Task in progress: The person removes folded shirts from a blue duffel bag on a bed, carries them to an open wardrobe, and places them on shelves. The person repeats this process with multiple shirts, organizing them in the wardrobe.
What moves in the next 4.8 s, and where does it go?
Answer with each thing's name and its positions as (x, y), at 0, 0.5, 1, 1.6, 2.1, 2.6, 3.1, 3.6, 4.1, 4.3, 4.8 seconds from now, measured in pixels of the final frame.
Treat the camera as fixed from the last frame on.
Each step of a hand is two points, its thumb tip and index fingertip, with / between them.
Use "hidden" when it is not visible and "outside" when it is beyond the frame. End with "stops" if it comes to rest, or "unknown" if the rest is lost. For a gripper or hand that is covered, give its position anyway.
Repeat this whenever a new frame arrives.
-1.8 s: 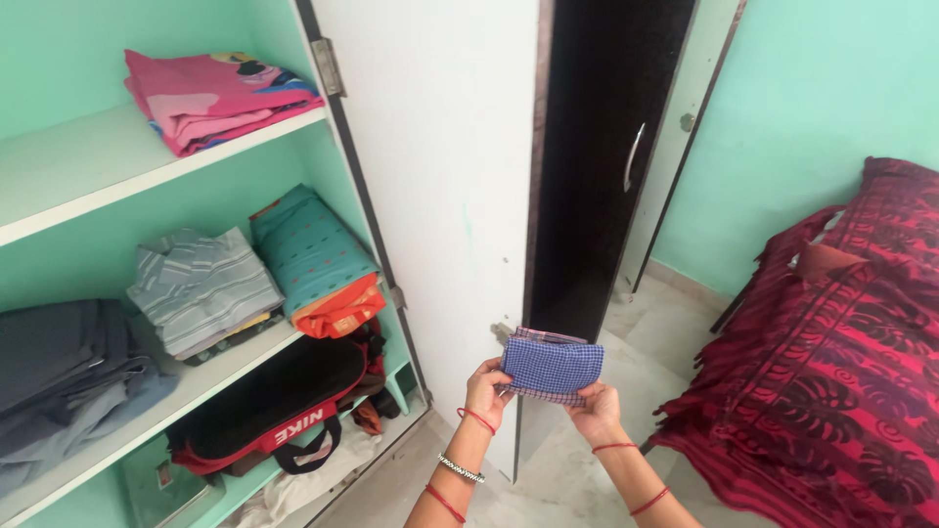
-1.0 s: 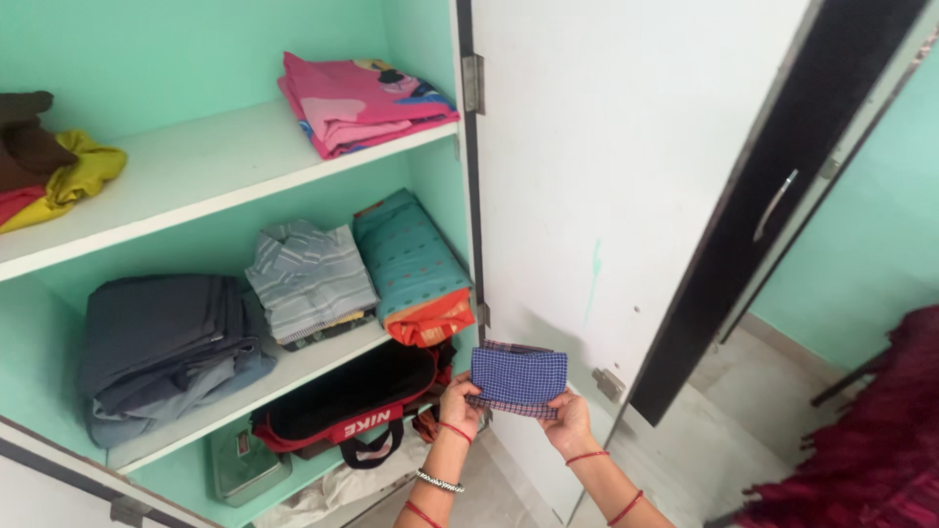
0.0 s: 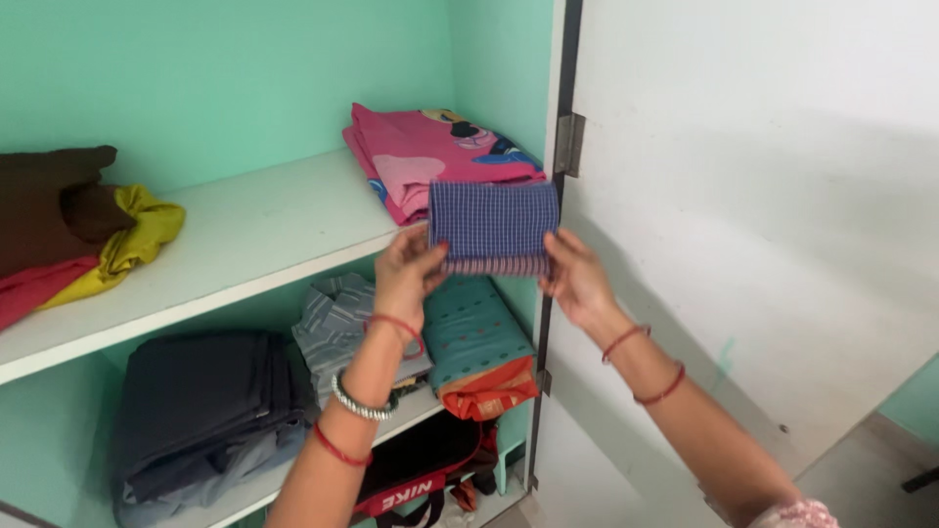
folded blue and maroon checked cloth bundle: (493, 227) (441, 121) (441, 145) stops
left hand: (442, 251)/(433, 233) (402, 148)/(390, 133) (422, 168)/(404, 145) (429, 187)/(426, 163) (448, 189)/(439, 169) (481, 213)/(520, 194) (515, 287)/(557, 260) (552, 307)/(603, 282) (621, 343)/(677, 325) (659, 357)/(718, 340) (862, 404)/outside
right hand: (549, 236)/(543, 232) (499, 123)/(499, 118) (485, 152)/(492, 135) (441, 173)/(446, 157) (506, 156)/(497, 152) (636, 191)/(593, 185) (683, 261)/(627, 251) (754, 301)/(685, 280) (865, 378)/(780, 341) (926, 409)/(834, 366) outside

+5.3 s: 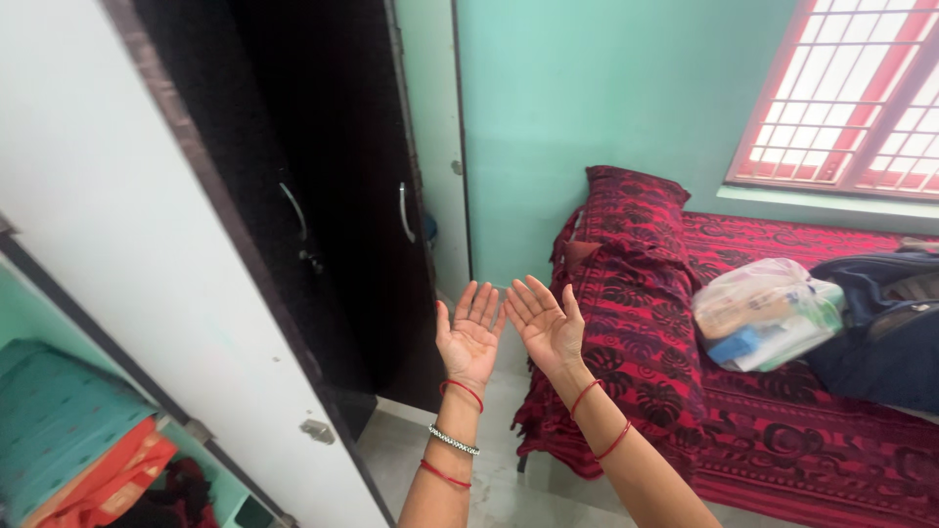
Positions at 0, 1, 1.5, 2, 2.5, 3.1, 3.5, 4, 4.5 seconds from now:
left hand: (438, 301)/(474, 283) (542, 279)/(571, 270) (596, 269)/(626, 259) (659, 269)/(690, 259) (690, 258)/(720, 250) (709, 239)/(740, 232) (761, 238)/(791, 232) (826, 248)/(857, 243) (850, 236)/(882, 231)
right hand: (571, 285)/(529, 277) (657, 289)/(620, 277) (714, 280)/(678, 267) (781, 280)/(742, 267) (810, 271)/(772, 259) (831, 253)/(793, 243) (885, 250)/(843, 240) outside/(913, 251) outside/(938, 243)

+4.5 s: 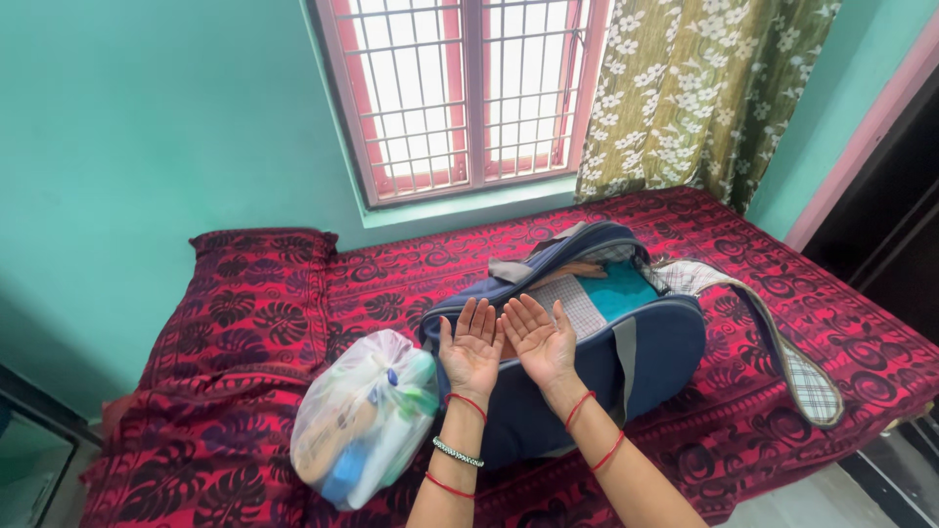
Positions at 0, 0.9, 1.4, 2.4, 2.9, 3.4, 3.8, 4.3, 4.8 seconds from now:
white checked towel with green stripe: (569, 305) (569, 305) (537, 315) (544, 318) (546, 329) (555, 301) (534, 301) (502, 303) (477, 319)
left hand: (442, 317)/(470, 301) (463, 285)/(484, 273) (516, 321)/(513, 328) (515, 358)/(510, 373) (525, 334)/(527, 332) (544, 314)/(545, 299) (506, 321)/(506, 296) (465, 340)/(458, 304) (438, 366)/(426, 323)
right hand: (560, 301)/(525, 298) (543, 266)/(526, 267) (566, 285)/(567, 281) (574, 301)/(567, 302) (578, 308)/(571, 305) (608, 295)/(589, 283) (579, 300)/(561, 279) (549, 306)/(539, 277) (526, 324)/(515, 293)

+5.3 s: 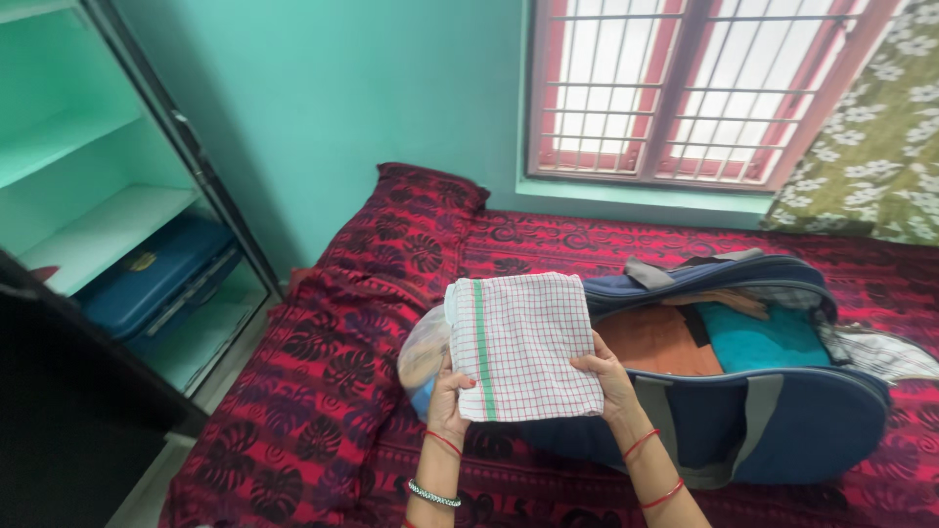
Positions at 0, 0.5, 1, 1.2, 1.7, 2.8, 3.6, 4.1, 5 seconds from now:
white checked towel with green stripe: (522, 346) (483, 368) (346, 406) (298, 419) (240, 432) (124, 472) (114, 472) (115, 472) (249, 414)
left hand: (471, 384)/(468, 334) (429, 414)/(425, 361) (285, 465)/(279, 406) (232, 485)/(230, 421) (175, 504)/(169, 441) outside/(45, 491) outside/(43, 483) outside/(44, 478) (180, 468)/(190, 408)
right hand: (574, 362)/(572, 327) (539, 381)/(536, 342) (406, 416)/(405, 371) (360, 425)/(361, 380) (303, 427)/(299, 385) (193, 461)/(192, 416) (181, 469)/(184, 425) (179, 473)/(183, 428) (305, 426)/(311, 385)

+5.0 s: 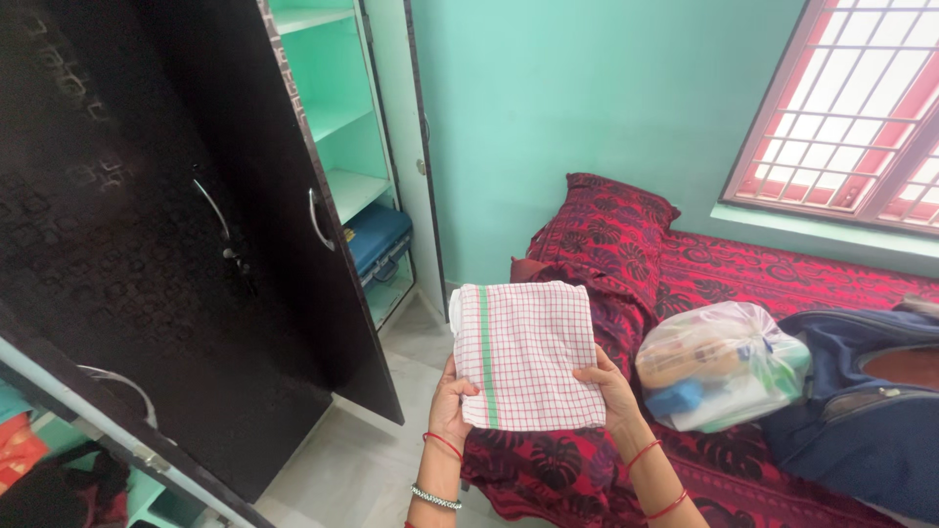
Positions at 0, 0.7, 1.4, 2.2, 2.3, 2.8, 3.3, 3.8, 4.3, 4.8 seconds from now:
white checked towel with green stripe: (525, 356) (535, 344) (539, 304) (567, 281) (566, 281) (554, 277) (533, 273) (505, 267) (503, 260) (504, 259)
left hand: (474, 392)/(472, 344) (483, 374)/(483, 329) (486, 322)/(494, 285) (518, 298)/(523, 263) (516, 298)/(522, 263) (505, 294)/(511, 262) (486, 286)/(495, 253) (458, 283)/(466, 250) (456, 277)/(464, 245) (456, 274)/(465, 244)
right hand: (576, 375)/(574, 341) (584, 363)/(583, 331) (581, 330)/(587, 303) (608, 306)/(611, 282) (607, 303)/(610, 279) (592, 301)/(596, 279) (569, 300)/(576, 280) (541, 292)/(546, 273) (541, 284)/(544, 265) (539, 283)/(541, 264)

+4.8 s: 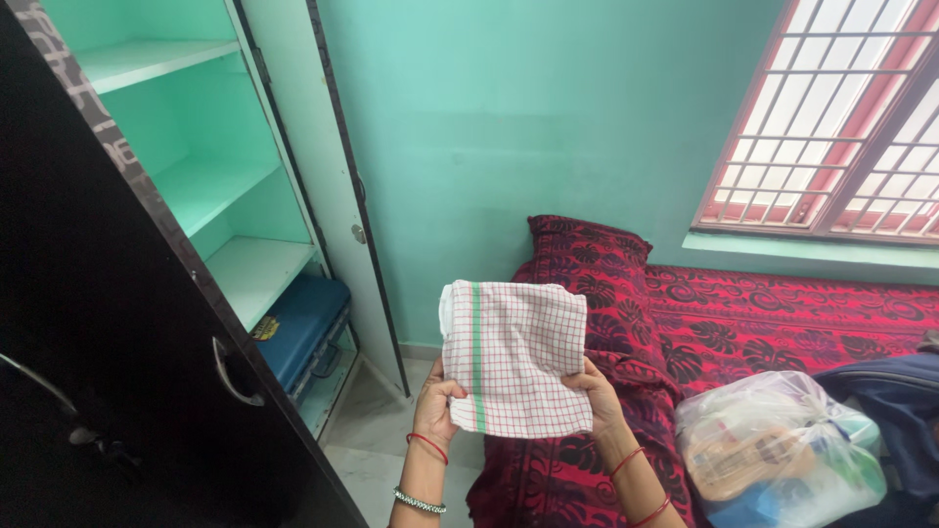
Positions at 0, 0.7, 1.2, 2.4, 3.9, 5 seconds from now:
white checked towel with green stripe: (515, 358) (443, 386) (421, 402) (522, 365) (654, 399) (528, 446)
left hand: (461, 394)/(462, 347) (383, 430)/(385, 375) (359, 452)/(364, 394) (460, 398)/(465, 344) (589, 422)/(594, 367) (469, 503)/(466, 437)
right hand: (565, 381)/(560, 354) (496, 408)/(488, 371) (478, 417)/(473, 387) (576, 394)/(577, 368) (706, 440)/(708, 405) (588, 464)/(583, 435)

